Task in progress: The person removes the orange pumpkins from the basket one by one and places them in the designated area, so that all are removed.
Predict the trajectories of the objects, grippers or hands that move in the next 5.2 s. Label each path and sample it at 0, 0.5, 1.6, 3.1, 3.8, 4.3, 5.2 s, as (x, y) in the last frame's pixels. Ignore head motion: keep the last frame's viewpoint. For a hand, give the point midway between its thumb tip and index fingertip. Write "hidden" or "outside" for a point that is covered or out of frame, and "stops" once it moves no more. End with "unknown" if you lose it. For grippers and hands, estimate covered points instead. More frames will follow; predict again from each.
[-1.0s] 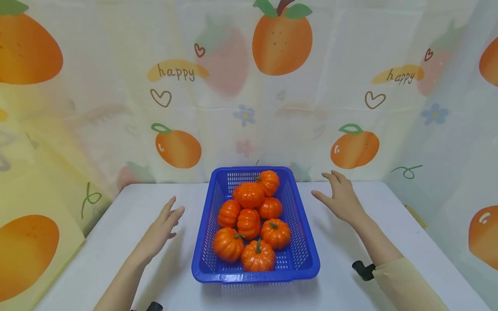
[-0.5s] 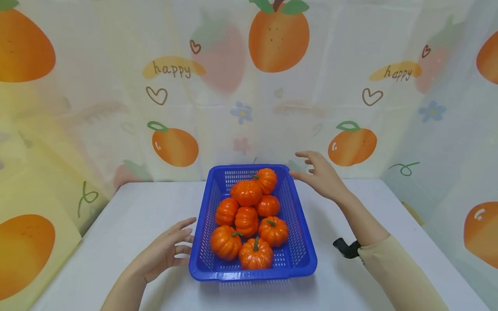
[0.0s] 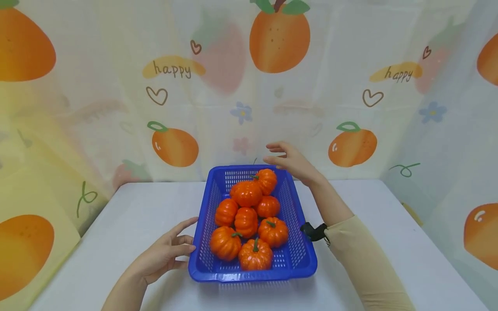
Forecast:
small orange pumpkin: (248, 194) (248, 194) (245, 194) (275, 161) (310, 166) (323, 173) (321, 184)
right hand: (261, 153) (241, 172) (240, 195) (267, 158) (306, 161) (319, 170) (319, 183)

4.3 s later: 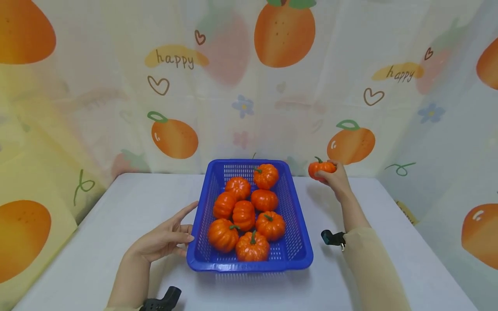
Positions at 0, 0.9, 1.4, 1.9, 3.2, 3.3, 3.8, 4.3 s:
small orange pumpkin: (321, 170) (319, 180) (317, 183) stops
right hand: (318, 166) (317, 179) (314, 182) (315, 183) (299, 145) (293, 143) (267, 144) (255, 160)

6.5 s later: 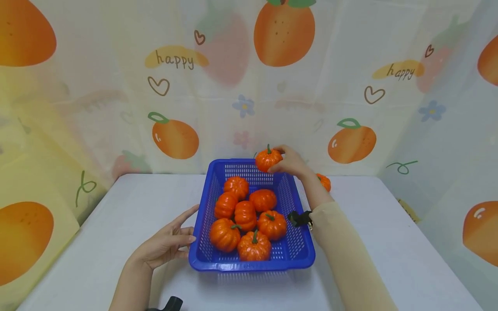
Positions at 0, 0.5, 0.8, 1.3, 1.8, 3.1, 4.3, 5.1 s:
small orange pumpkin: (268, 161) (295, 152) (317, 152) (341, 165) (345, 179) (344, 187) stops
left hand: (193, 221) (194, 221) (193, 221) (193, 221) (193, 221) (197, 209) stops
right hand: (267, 160) (293, 150) (314, 151) (339, 165) (344, 179) (347, 180) (298, 136) (255, 148)

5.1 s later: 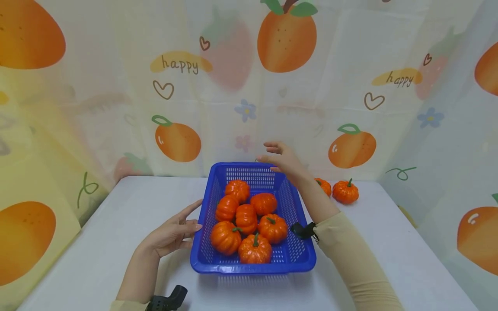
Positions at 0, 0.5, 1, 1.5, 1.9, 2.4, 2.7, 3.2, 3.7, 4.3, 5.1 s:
small orange pumpkin: (264, 204) (264, 204) (264, 204) (264, 204) (263, 204) (264, 203) (264, 195) (263, 178) (265, 176) (271, 167) (316, 153)
right hand: (257, 151) (253, 164) (254, 179) (253, 192) (254, 199) (257, 198) (256, 189) (257, 173) (258, 169) (266, 161) (311, 146)

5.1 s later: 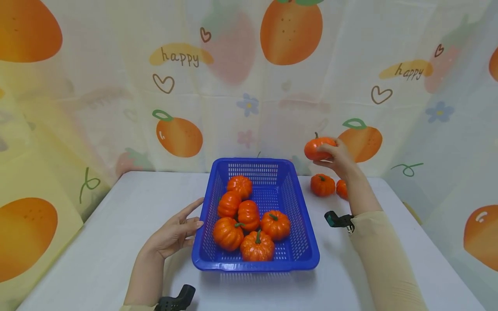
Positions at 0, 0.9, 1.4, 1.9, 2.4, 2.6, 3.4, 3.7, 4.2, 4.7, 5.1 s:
small orange pumpkin: (320, 149) (374, 165) (385, 182) (379, 190) stops
right hand: (315, 142) (370, 159) (385, 180) (377, 188) (376, 190) (378, 191) (389, 174) (379, 160) (337, 139) (297, 130) (268, 139)

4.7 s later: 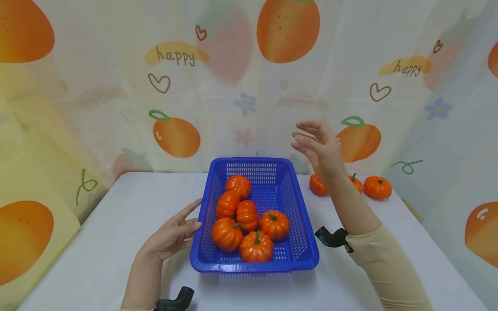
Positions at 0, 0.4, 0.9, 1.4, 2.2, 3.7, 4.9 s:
small orange pumpkin: (247, 215) (247, 215) (247, 215) (247, 215) (248, 215) (248, 192) (284, 157)
right hand: (295, 129) (265, 139) (239, 161) (235, 183) (238, 209) (245, 192) (278, 160)

